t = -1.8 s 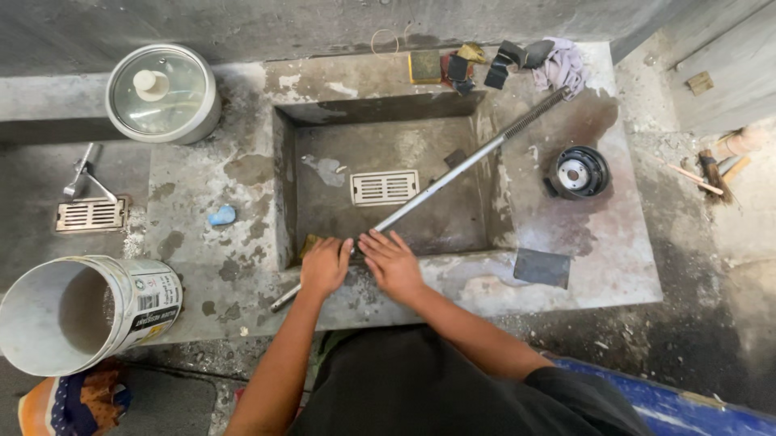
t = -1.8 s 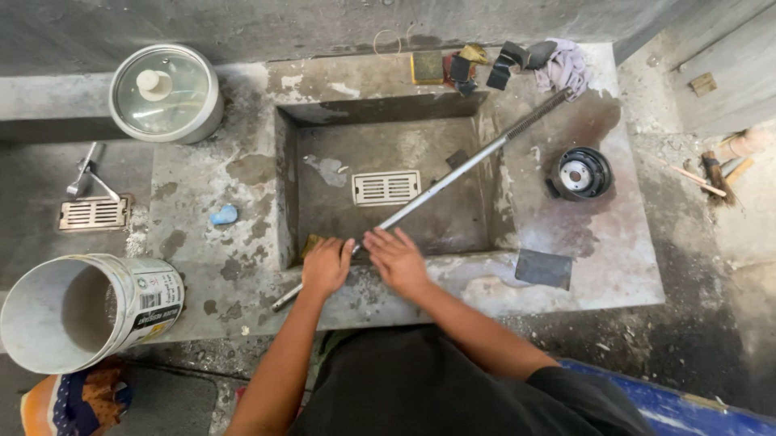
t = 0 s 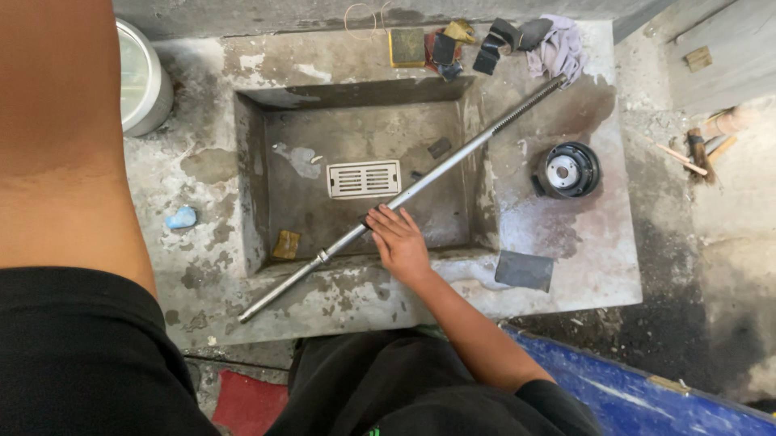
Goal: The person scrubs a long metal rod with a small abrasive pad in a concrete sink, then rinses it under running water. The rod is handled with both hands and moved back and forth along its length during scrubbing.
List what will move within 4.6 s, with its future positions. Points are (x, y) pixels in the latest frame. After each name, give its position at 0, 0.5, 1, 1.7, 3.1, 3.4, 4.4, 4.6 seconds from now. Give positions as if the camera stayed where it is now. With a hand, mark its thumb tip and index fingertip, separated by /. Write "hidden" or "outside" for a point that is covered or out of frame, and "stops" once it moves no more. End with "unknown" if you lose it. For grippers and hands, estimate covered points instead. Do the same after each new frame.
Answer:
long silver metal rod: (406, 195) (413, 165) (417, 140) (429, 116) (409, 151) (413, 156) (410, 167) (403, 173)
small black abrasive pad: (367, 223) (376, 192) (416, 130) (447, 91) hidden hidden (342, 220) (407, 154)
right hand: (375, 235)/(368, 219) (382, 204)/(376, 189) (415, 153)/(410, 136) (445, 106)/(443, 96) (387, 175)/(382, 160) (395, 180)/(388, 165) (357, 225)/(350, 214) (404, 178)/(399, 170)

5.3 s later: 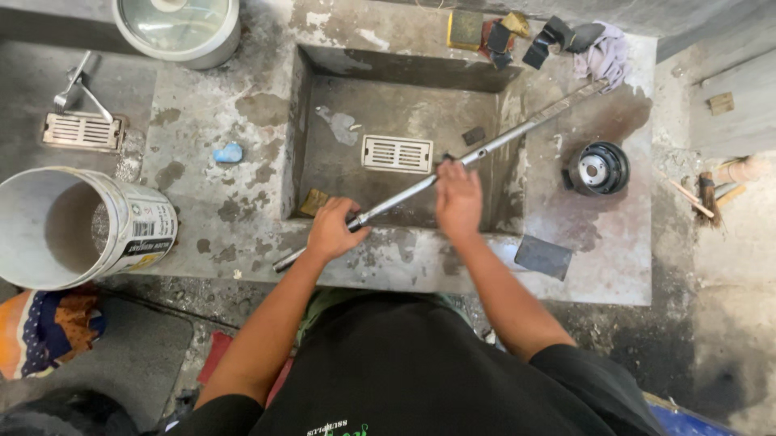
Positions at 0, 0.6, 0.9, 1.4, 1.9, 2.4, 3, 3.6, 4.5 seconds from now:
small black abrasive pad: (445, 161) (387, 207) (385, 207) (382, 206) (380, 206) (373, 208) (406, 187) (439, 165) (375, 208)
right hand: (441, 183)/(440, 167) (402, 212)/(397, 199) (418, 197)/(416, 181) (398, 212)/(395, 193) (393, 211)/(389, 195) (383, 220)/(379, 204) (411, 203)/(405, 189) (430, 188)/(428, 175) (375, 220)/(371, 204)

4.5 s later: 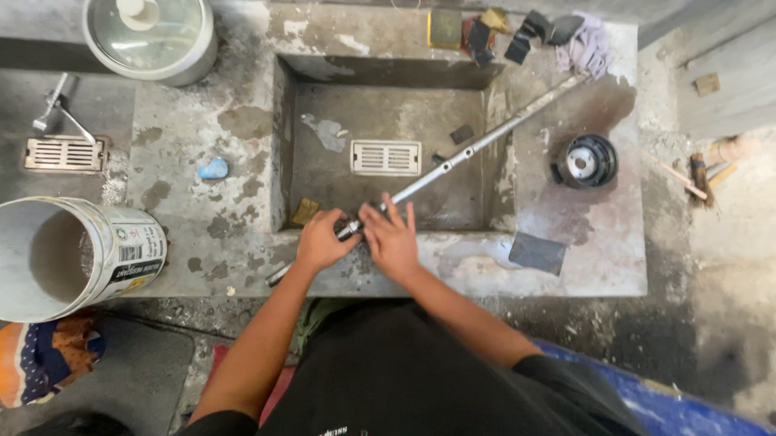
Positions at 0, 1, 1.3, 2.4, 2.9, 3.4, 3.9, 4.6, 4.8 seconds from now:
small black abrasive pad: (373, 212) hidden hidden hidden (393, 196) (369, 211) (368, 211) (415, 175) (427, 166)
right hand: (374, 224)/(368, 208) (414, 188)/(413, 171) (392, 210)/(386, 195) (388, 214)/(382, 198) (386, 214)/(381, 199) (370, 225)/(363, 210) (371, 223)/(365, 208) (390, 209)/(384, 195) (425, 180)/(421, 167)

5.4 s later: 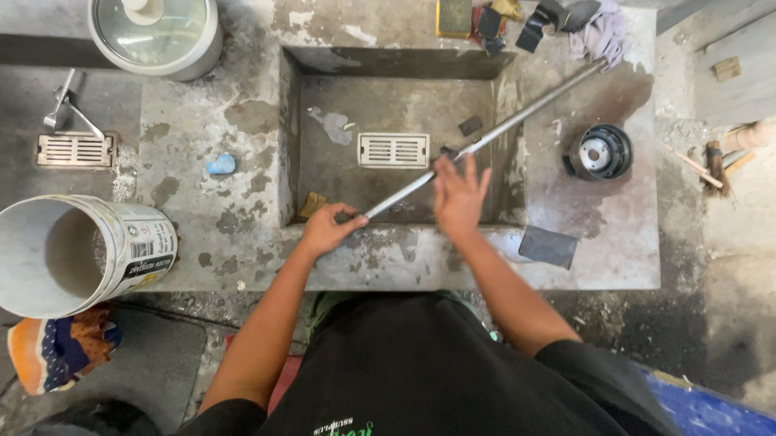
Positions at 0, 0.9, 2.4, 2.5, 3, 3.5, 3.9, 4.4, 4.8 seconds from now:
long silver metal rod: (449, 165) (450, 161) (456, 154) stops
small black abrasive pad: (446, 157) hidden hidden (490, 127) (449, 151) (446, 154) (446, 154) (452, 144) (444, 144)
right hand: (434, 184)/(430, 168) (387, 222)/(380, 205) (457, 160)/(453, 145) (480, 141)/(478, 124) (444, 169)/(441, 154) (442, 171)/(439, 154) (445, 171)/(442, 154) (448, 166)/(447, 148) (440, 166)/(440, 149)

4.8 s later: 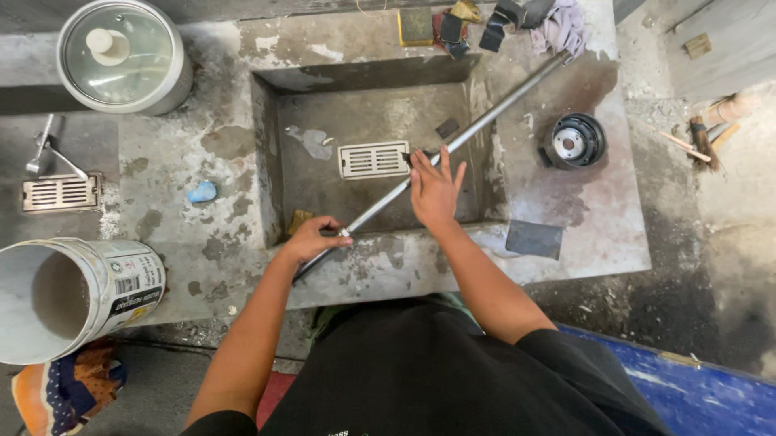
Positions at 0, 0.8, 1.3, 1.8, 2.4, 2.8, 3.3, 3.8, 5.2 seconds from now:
small black abrasive pad: (415, 157) (418, 156) (413, 172) (418, 173) (432, 164) (459, 138) (442, 158) (440, 151) (436, 152)
right hand: (412, 179)/(411, 162) (418, 179)/(416, 161) (418, 181)/(416, 161) (427, 183)/(427, 163) (419, 184)/(424, 159) (443, 157)/(442, 140) (433, 168)/(431, 152) stops

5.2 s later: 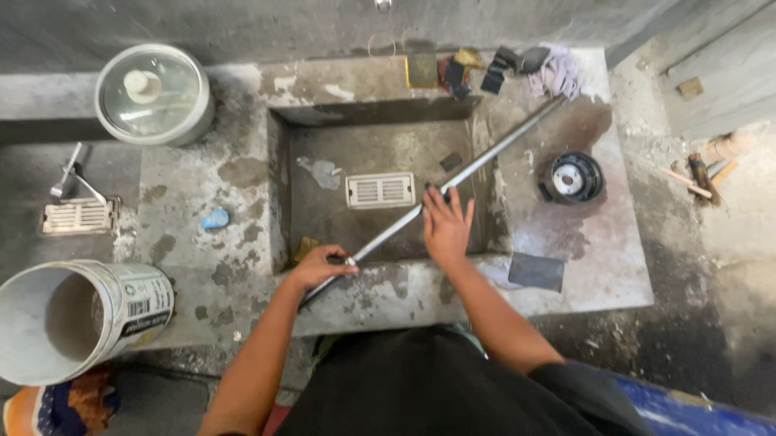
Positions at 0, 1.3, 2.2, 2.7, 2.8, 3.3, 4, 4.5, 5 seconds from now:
small black abrasive pad: (434, 193) (444, 194) (394, 233) (434, 195) (445, 188) (440, 190) (438, 191) (444, 186) (438, 191)
right hand: (427, 208)/(426, 193) (436, 208)/(435, 194) (395, 246)/(390, 229) (430, 213)/(427, 200) (433, 208)/(431, 196) stops

